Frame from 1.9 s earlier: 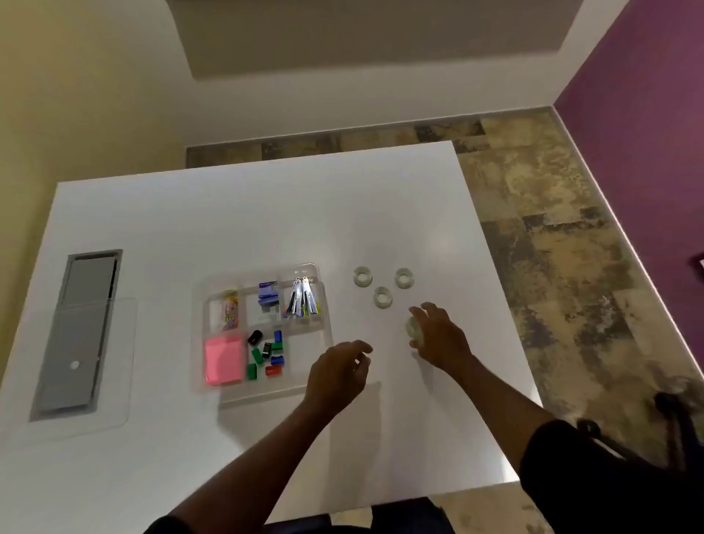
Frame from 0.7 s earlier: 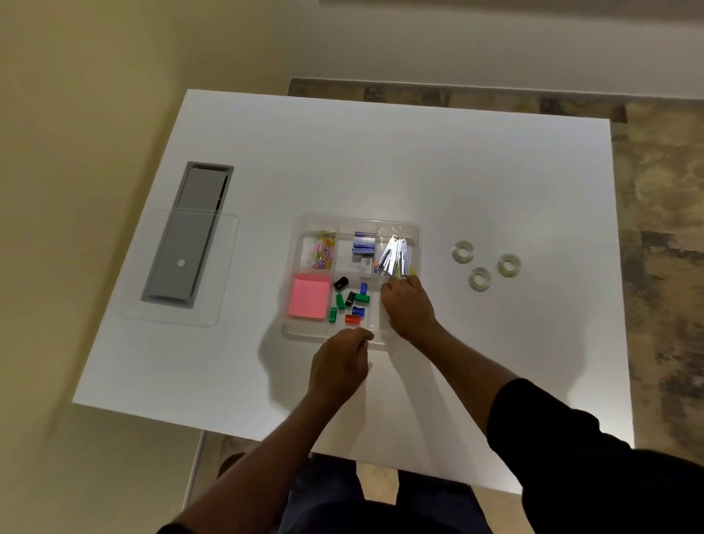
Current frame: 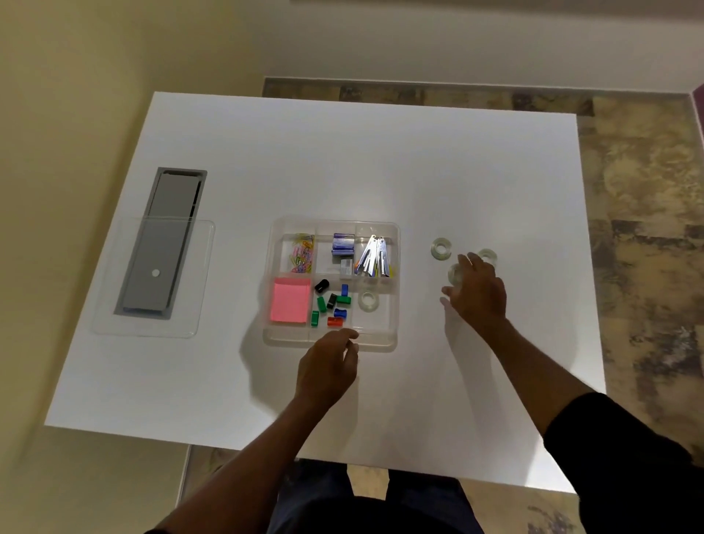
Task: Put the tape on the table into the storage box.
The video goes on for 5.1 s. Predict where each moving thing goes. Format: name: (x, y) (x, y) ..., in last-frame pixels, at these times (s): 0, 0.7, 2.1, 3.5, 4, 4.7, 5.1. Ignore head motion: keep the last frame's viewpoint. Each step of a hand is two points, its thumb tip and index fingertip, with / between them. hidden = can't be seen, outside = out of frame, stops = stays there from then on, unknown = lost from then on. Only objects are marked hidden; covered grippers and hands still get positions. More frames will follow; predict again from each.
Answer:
clear tape roll: (455, 275) (420, 285) (362, 319) stops
clear tape roll: (487, 258) (487, 258) (474, 268) hidden (378, 300) stops
clear tape roll: (441, 249) (441, 249) (441, 249) (441, 249) (437, 262) (430, 283) (375, 308)
left hand: (351, 343)/(355, 331) (356, 344)/(357, 330) (350, 347)/(353, 338) (342, 360)/(346, 354) (346, 354)/(350, 350) (350, 343)/(354, 340) (341, 347)/(346, 344)
right hand: (448, 294)/(463, 264) (423, 299)/(425, 274) (468, 296)/(478, 250) (371, 310)/(365, 288) (421, 285)/(435, 238) (438, 290)/(425, 269) (377, 324)/(371, 293)

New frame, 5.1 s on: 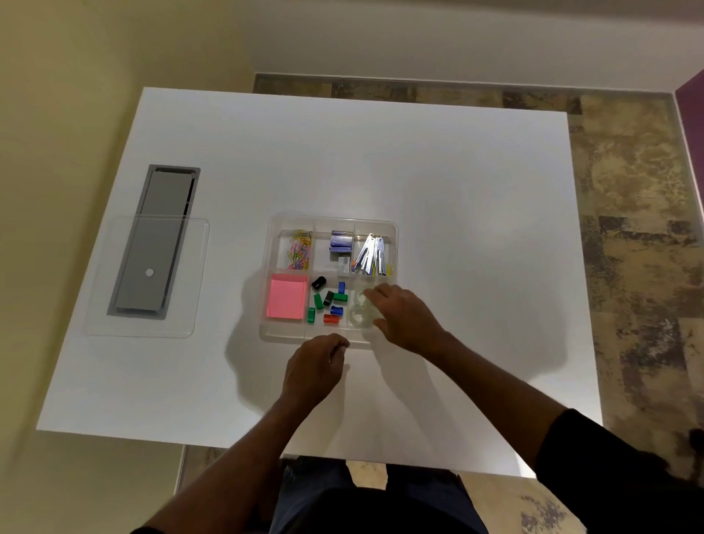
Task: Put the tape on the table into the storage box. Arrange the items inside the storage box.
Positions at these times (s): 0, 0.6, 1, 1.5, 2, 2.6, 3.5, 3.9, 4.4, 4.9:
left hand: (339, 345)/(344, 341) (324, 348)/(329, 341) (364, 349)/(353, 307) (371, 354)/(357, 306) (378, 349)/(367, 301) (376, 345)/(359, 313) (383, 332)/(363, 272) (383, 333)/(362, 280) (382, 339)/(361, 295) (378, 340)/(354, 318)
right hand: (374, 321)/(368, 290) (384, 310)/(381, 290) (361, 342)/(363, 312) (360, 339)/(369, 317) (366, 337)/(376, 317) (368, 334)/(379, 319) (369, 310)/(382, 298) (367, 310)/(378, 283) (377, 308)/(385, 298) (376, 308)/(383, 310)

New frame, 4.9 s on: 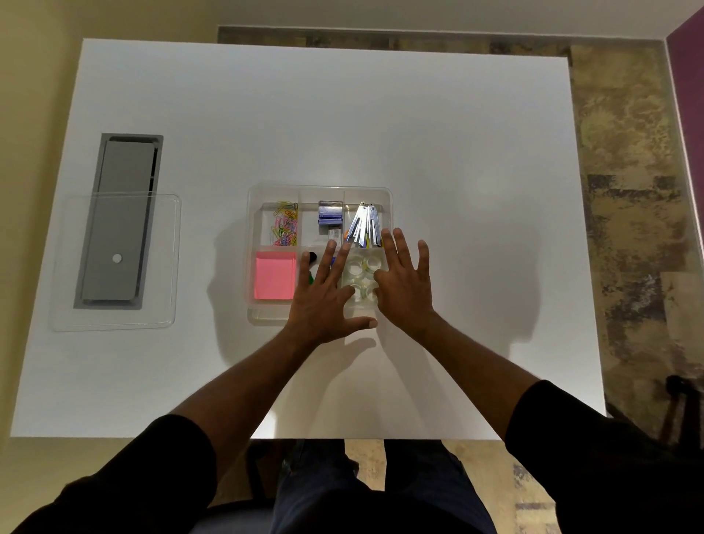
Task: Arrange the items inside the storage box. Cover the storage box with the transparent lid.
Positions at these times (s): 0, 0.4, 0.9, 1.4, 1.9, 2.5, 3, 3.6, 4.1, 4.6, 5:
clear tape roll: (373, 264) (373, 264) (367, 261) (363, 264) (358, 267) stops
transparent plastic lid: (117, 260) (117, 260) (117, 260) (117, 260) (117, 260) (117, 260) (117, 260) (117, 260) (117, 260) (108, 258) (85, 252)
left hand: (380, 317)/(351, 295) (373, 316)/(348, 278) (368, 319)/(347, 275) (356, 315)/(340, 272) (348, 314)/(336, 276) (346, 314)/(333, 278) (341, 313)/(330, 285) (230, 313)/(229, 301) (83, 308)/(65, 297) (80, 317)/(70, 306) (99, 335)/(88, 295)
right hand: (374, 282)/(381, 284) (367, 282)/(377, 281) (353, 278)/(366, 267) (377, 273)/(381, 270) (366, 269)/(371, 270) (370, 270)/(375, 267) (369, 272)/(374, 269) (316, 290)/(313, 284) (165, 298)/(179, 277) (157, 291)/(174, 283) (129, 283)/(138, 275)

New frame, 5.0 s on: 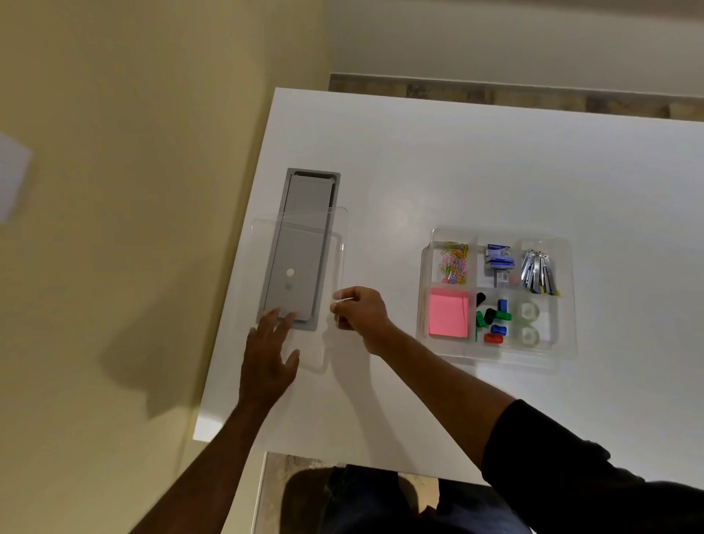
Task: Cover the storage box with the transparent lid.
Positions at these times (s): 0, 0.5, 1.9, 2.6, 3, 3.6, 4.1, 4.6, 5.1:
transparent plastic lid: (290, 274) (334, 250) (500, 288) (498, 291) (498, 290) (499, 290) (500, 291) (497, 291) (495, 291)
left hand: (295, 353)/(291, 314) (313, 318)/(306, 295) (434, 276)/(422, 258) (433, 284)/(422, 263) (435, 287)/(424, 278) (439, 336)/(429, 328) (449, 320)/(418, 305) (484, 264)/(456, 226) (485, 274)/(456, 229)
right hand: (335, 307)/(337, 300) (364, 266)/(365, 266) (585, 289)/(581, 287) (582, 291)/(580, 286) (576, 292)/(575, 298) (574, 357)/(578, 346) (562, 339)/(580, 321) (526, 268)/(543, 231) (516, 272)/(541, 232)

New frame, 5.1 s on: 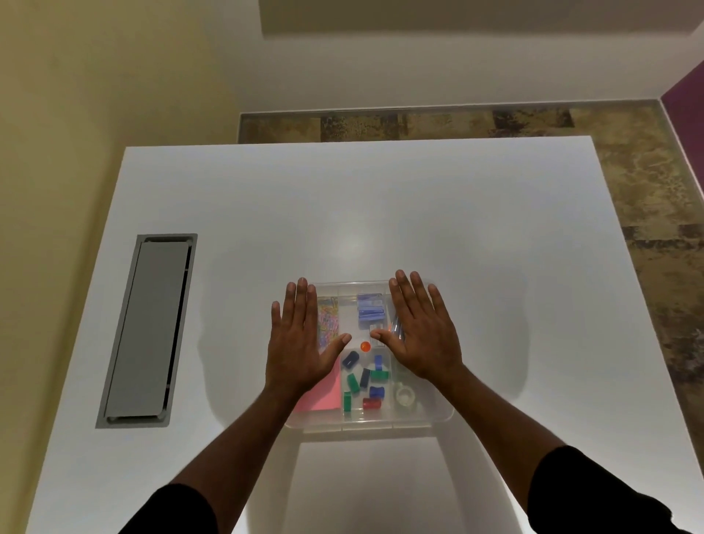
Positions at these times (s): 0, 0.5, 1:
left hand: (344, 335)/(307, 288) (342, 381)/(305, 334) (344, 391)/(308, 343)
right hand: (374, 329)/(398, 279) (383, 374)/(427, 322) (378, 385)/(425, 334)

